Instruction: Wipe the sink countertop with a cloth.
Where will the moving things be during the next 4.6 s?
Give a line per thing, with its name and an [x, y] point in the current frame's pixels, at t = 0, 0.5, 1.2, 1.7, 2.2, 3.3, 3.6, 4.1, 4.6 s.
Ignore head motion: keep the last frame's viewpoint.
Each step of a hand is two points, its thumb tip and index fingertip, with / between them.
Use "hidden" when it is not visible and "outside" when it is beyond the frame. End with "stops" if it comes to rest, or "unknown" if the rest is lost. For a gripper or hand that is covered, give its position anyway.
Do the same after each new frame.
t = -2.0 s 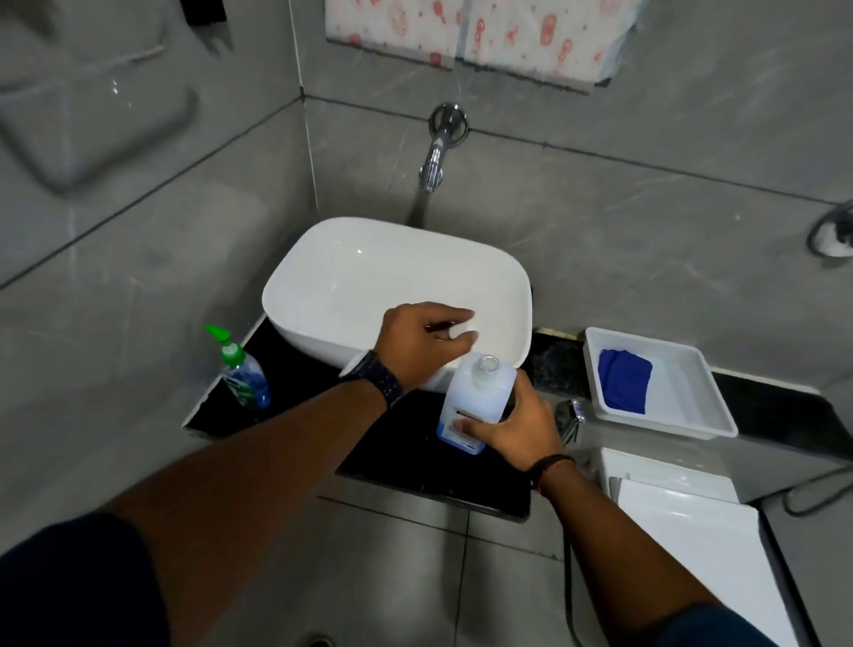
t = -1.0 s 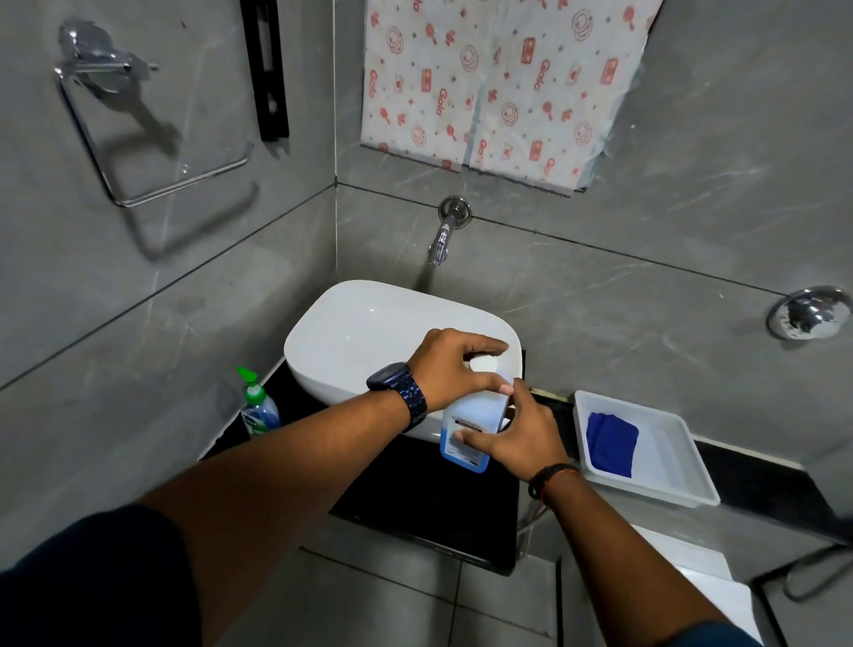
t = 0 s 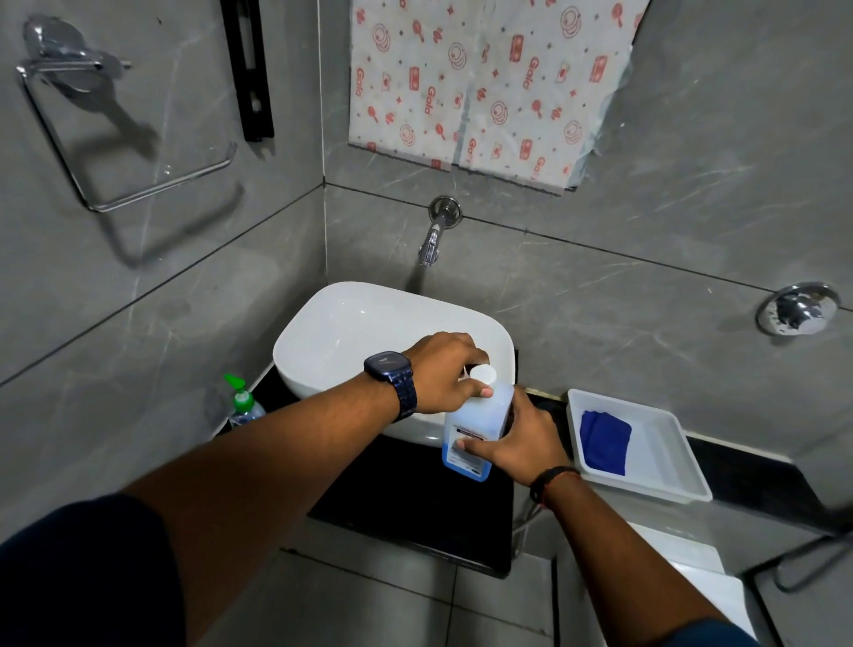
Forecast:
translucent bottle of blue cleaner: [476, 427] [482, 427] [478, 424] [480, 420] [521, 364] [665, 416] stops
white bottle cap: [482, 375] [488, 378] [488, 373] [488, 369] [549, 313] [684, 394] stops
blue cloth: [605, 442] [605, 442] [605, 442] [605, 442] [605, 442] [605, 442] [605, 442] [606, 444] [626, 415]
left hand: [489, 388]/[480, 376] [476, 393]/[501, 368] [504, 394]/[493, 368] [498, 388]/[496, 367] [499, 415]/[499, 345] [607, 427]/[584, 385] [597, 439]/[576, 391] [600, 438]/[579, 393] [608, 420]/[587, 382]
right hand: [456, 442]/[492, 394] [460, 442]/[496, 394] [457, 435]/[494, 390] [458, 434]/[494, 384] [506, 382]/[528, 331] [655, 415]/[684, 411] [653, 413]/[683, 411] [606, 437]/[625, 451] [628, 412]/[630, 414]

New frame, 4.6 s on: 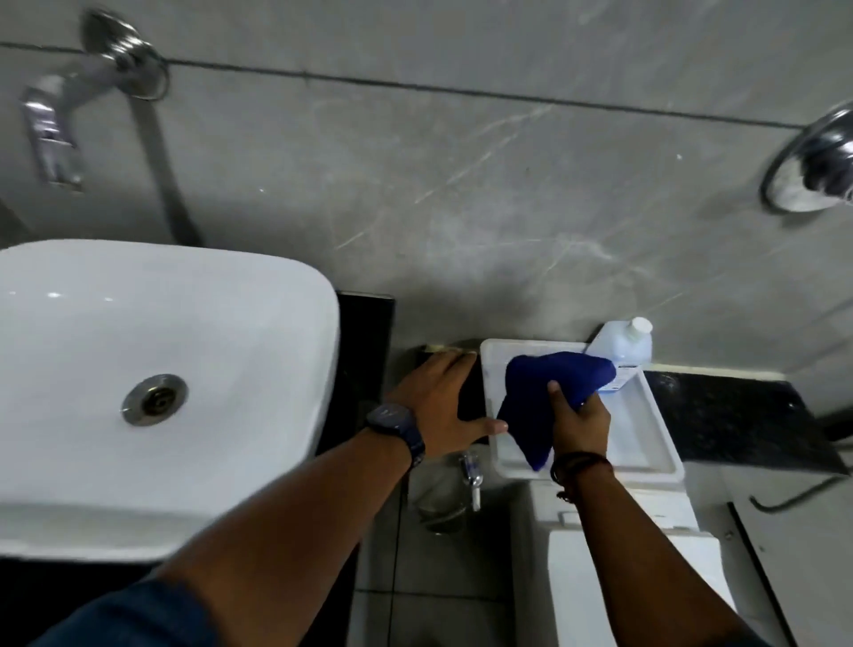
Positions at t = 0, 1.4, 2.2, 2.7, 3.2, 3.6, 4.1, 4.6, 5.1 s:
blue cloth: [544, 398] [117, 629] outside outside outside outside outside outside outside
left hand: [506, 424]/[477, 351] outside outside outside stops
right hand: [551, 384]/[557, 382] [59, 630]/[142, 544] outside/[95, 567] outside/[199, 572] outside/[96, 603] [109, 627]/[190, 550] outside/[158, 586] outside/[73, 596] outside/[90, 597]

